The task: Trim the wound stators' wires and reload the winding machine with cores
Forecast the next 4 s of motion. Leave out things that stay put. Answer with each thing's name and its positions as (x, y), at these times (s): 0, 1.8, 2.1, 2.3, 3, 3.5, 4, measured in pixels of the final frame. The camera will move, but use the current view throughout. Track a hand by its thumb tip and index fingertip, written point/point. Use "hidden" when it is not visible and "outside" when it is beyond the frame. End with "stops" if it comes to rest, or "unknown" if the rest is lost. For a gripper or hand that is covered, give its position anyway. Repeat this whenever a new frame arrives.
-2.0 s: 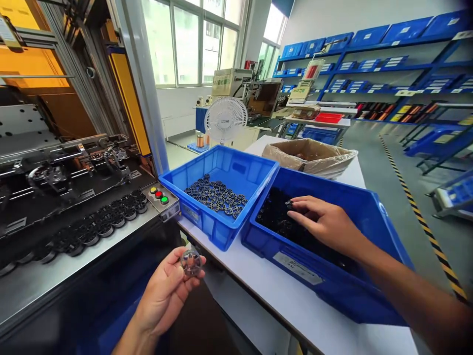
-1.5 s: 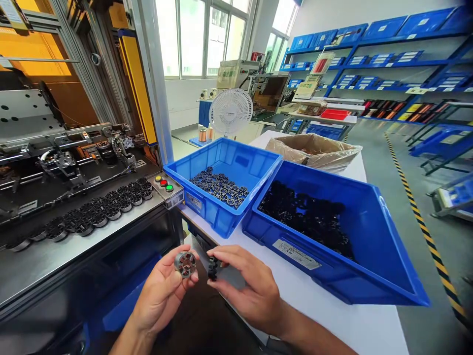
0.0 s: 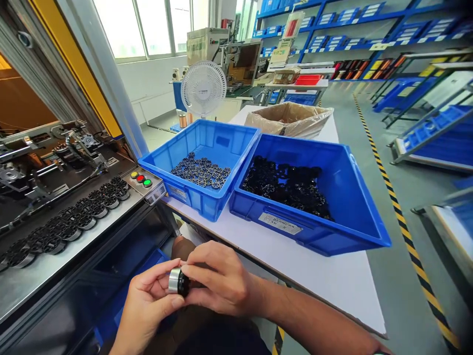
silver metal stator core: (174, 281) (156, 287) (155, 288) (156, 286) (165, 297) stops
black plastic end cap: (183, 284) hidden hidden hidden (159, 298) stops
black plastic end cap: hidden hidden hidden (294, 183) (175, 294) stops
left hand: (185, 298)/(179, 261) (144, 282)/(162, 261) (141, 293)/(162, 260) (150, 292)/(163, 256) (187, 310)/(171, 273) (188, 311)/(175, 275) (188, 312)/(175, 275)
right hand: (185, 301)/(182, 276) (287, 180)/(289, 176) (293, 169)/(293, 164) (289, 170)/(288, 175) (184, 297)/(180, 305) (184, 297)/(170, 281) (185, 298)/(169, 285)

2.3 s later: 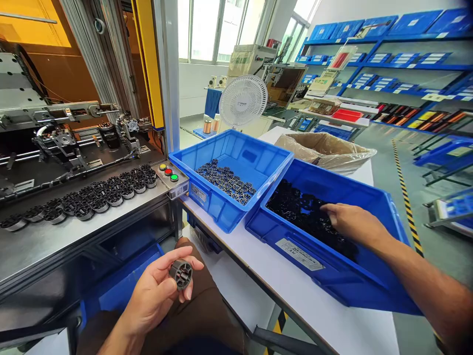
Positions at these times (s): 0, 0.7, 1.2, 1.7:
silver metal stator core: (180, 274) (188, 288) stops
black plastic end cap: (326, 213) (198, 288) stops
left hand: (176, 279)/(189, 248) (207, 307)/(199, 267) (207, 309)/(202, 269) (208, 310)/(202, 270)
right hand: (324, 199)/(321, 204) (207, 294)/(201, 300) (206, 294)/(201, 274) (208, 295)/(200, 278)

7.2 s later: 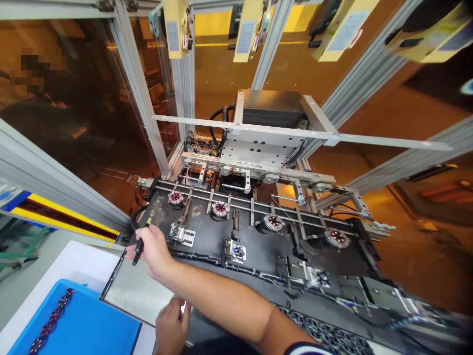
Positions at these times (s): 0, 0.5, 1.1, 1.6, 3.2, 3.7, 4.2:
wire cutters with green and black handles: (143, 240) (154, 212) (156, 211) hidden (233, 276) (282, 248) (281, 243)
right hand: (135, 228)/(139, 229) (151, 206)/(152, 207) (152, 207)/(153, 208) unknown

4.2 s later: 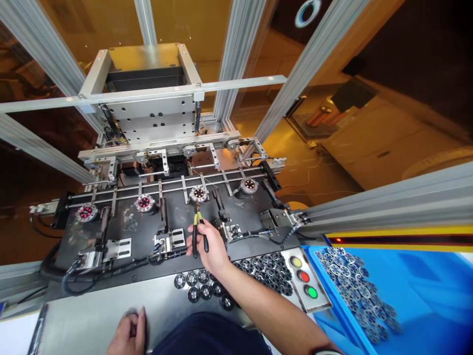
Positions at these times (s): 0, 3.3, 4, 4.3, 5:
wire cutters with green and black handles: (198, 226) (147, 318) (150, 311) stops
red-wire wound stator: (86, 212) (86, 212) (86, 212) (88, 224) (92, 221)
left hand: (142, 314)/(137, 326) outside (72, 239)/(68, 227) (91, 227)/(91, 215) (93, 226)/(94, 216)
right hand: (198, 225)/(195, 225) outside/(137, 318) (149, 222)/(135, 217) (146, 219)/(139, 212) (141, 220)/(135, 212)

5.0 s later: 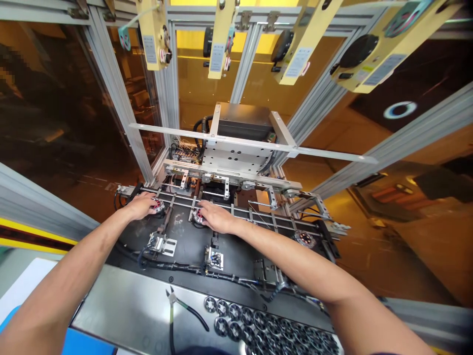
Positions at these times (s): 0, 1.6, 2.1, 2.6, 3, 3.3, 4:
red-wire wound stator: (156, 206) hidden hidden outside outside outside (121, 320)
red-wire wound stator: (200, 214) (284, 318) outside hidden outside outside (147, 322)
right hand: (198, 223)/(194, 214) outside unknown

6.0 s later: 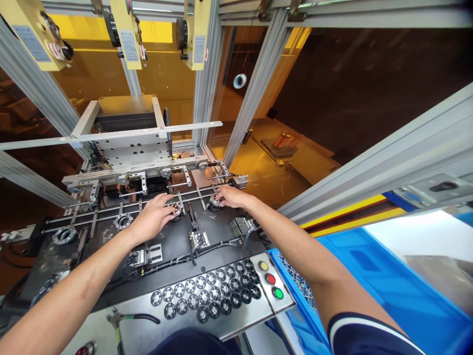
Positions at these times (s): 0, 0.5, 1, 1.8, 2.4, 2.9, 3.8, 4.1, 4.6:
copper-wire wound stator: (173, 209) (142, 245) outside outside stops
copper-wire wound stator: (218, 199) (220, 199) (217, 206) outside stops
unwound stator core with black caps: hidden hidden hidden (160, 330) (164, 344) outside outside (49, 254) (72, 243)
left hand: (173, 215)/(176, 215) (141, 255)/(149, 251) outside outside outside outside outside outside outside

